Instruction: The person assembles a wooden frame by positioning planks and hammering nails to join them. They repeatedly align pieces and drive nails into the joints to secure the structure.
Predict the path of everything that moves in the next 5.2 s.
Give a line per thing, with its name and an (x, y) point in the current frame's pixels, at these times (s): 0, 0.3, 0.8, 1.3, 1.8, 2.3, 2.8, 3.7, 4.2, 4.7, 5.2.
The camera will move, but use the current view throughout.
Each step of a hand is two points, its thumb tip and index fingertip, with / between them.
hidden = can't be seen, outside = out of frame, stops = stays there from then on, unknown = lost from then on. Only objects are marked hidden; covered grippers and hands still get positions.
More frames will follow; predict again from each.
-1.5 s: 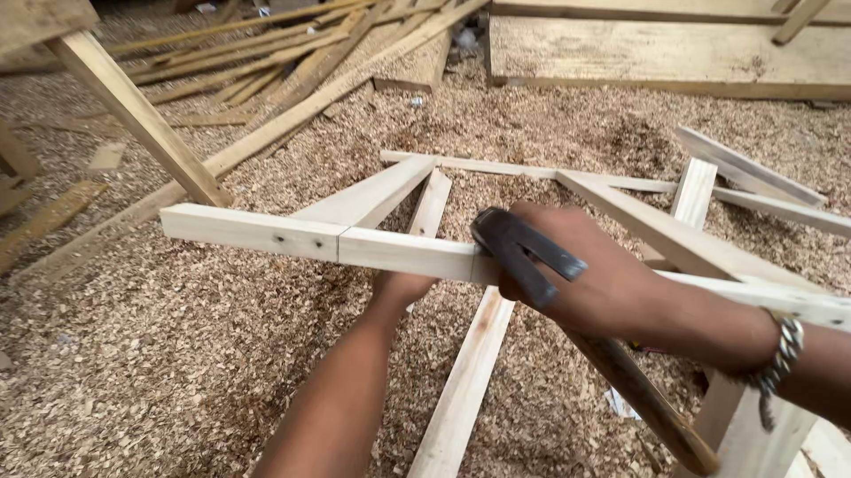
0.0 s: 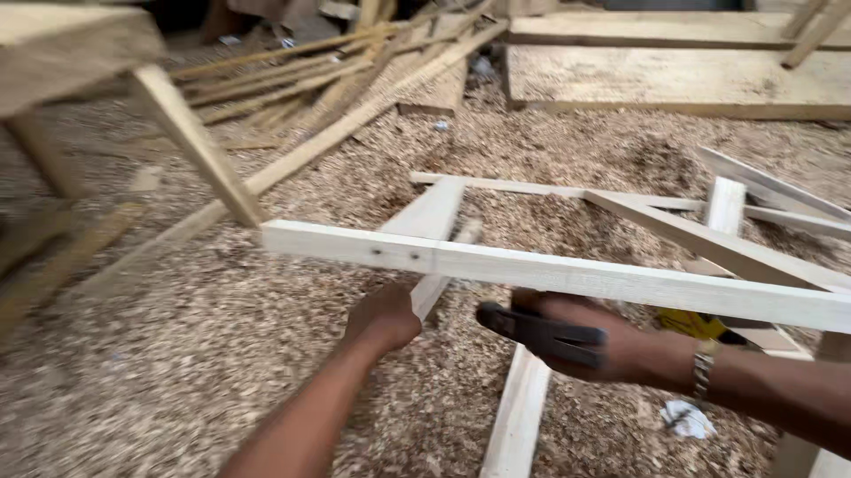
claw hammer with wooden handle: (552, 335) (555, 327) (506, 224) (530, 299) (557, 291) (566, 285) (569, 286) (546, 288) (542, 287) (538, 293) (537, 292)
wide pale plank with dark knot: (436, 281) (440, 305) (381, 320) (376, 345) (420, 364) (383, 406) (411, 398) (397, 391) (400, 377) stops
pale wooden frame: (598, 279) (598, 279) (607, 254) (603, 254) (610, 241) (605, 240) (609, 243) (596, 240) (589, 239) (592, 246) (599, 247)
left hand: (409, 319)/(407, 305) (382, 308)/(377, 306) (383, 200)/(393, 173) (399, 195)/(394, 177) (416, 221)/(417, 207) (410, 253)/(415, 246) (435, 241)/(429, 238) (420, 242)/(412, 242) (351, 166)/(369, 145) (432, 134)/(431, 137) (466, 118)/(456, 134)
right hand: (520, 339)/(523, 339) (508, 366)/(498, 350) (467, 244)/(493, 228) (459, 259)/(475, 253) (469, 255)/(483, 231) (477, 244)/(487, 218) (477, 250)/(480, 218) (465, 248)/(481, 229) (463, 246)/(479, 230) (457, 250)/(474, 234) (455, 251)/(477, 229)

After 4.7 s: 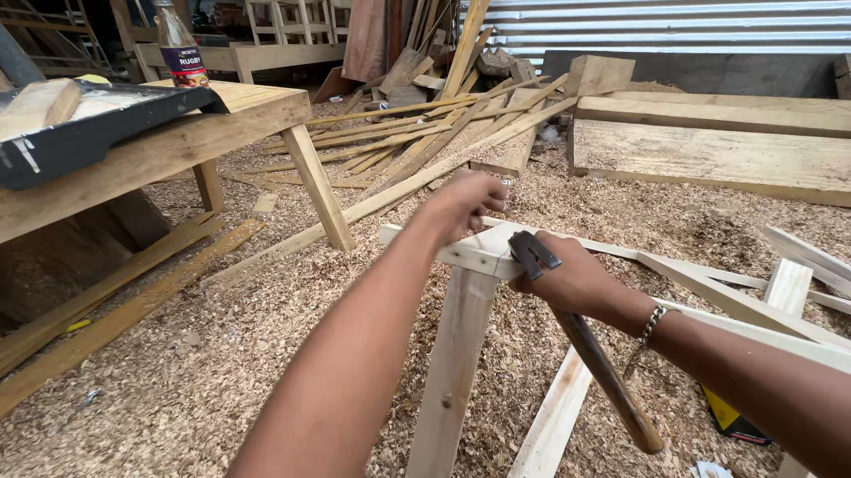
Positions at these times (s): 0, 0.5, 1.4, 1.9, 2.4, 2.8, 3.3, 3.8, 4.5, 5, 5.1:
claw hammer with wooden handle: (577, 329) (576, 328) (582, 310) (583, 333) (597, 313) (636, 326) (664, 319) (660, 280) (651, 238) (648, 196) (624, 253)
pale wooden frame: (625, 295) (631, 296) (606, 293) (617, 306) stops
thin metal nail: hidden (478, 235) (494, 253) (502, 263) (513, 270) (522, 275) (516, 279) (513, 283) stops
left hand: (502, 194)/(501, 196) (530, 185)/(521, 195) (498, 225)/(504, 234) (484, 266)/(511, 263) (495, 276)/(520, 258) (519, 284)/(519, 292) (520, 292)/(515, 301) (516, 298)/(514, 303) stops
right hand: (512, 284)/(528, 275) (510, 285)/(530, 271) (553, 259)/(540, 262) (553, 283)/(546, 288) (596, 260)/(582, 276) (599, 281)/(596, 271) (640, 337)/(632, 320) (635, 271)/(631, 260) (615, 221)/(605, 202) (611, 196)/(604, 195) (598, 227)/(597, 238)

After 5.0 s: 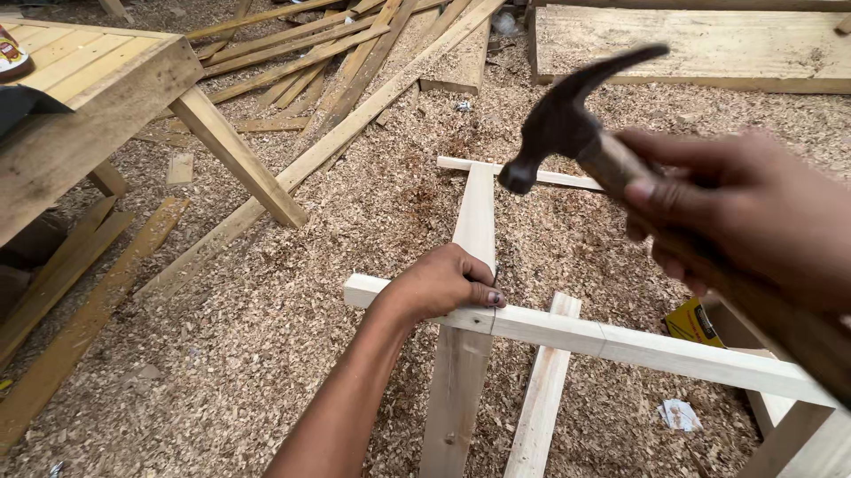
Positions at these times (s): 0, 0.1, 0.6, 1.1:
claw hammer with wooden handle: (658, 206) (624, 270) (636, 284) (647, 284)
left hand: (501, 301)/(500, 300) (499, 303)/(498, 302) (455, 283)/(477, 251) (457, 277)/(470, 254)
right hand: (617, 212)/(600, 192) (597, 244)/(590, 240) (605, 263)/(588, 232) (604, 264)/(592, 231)

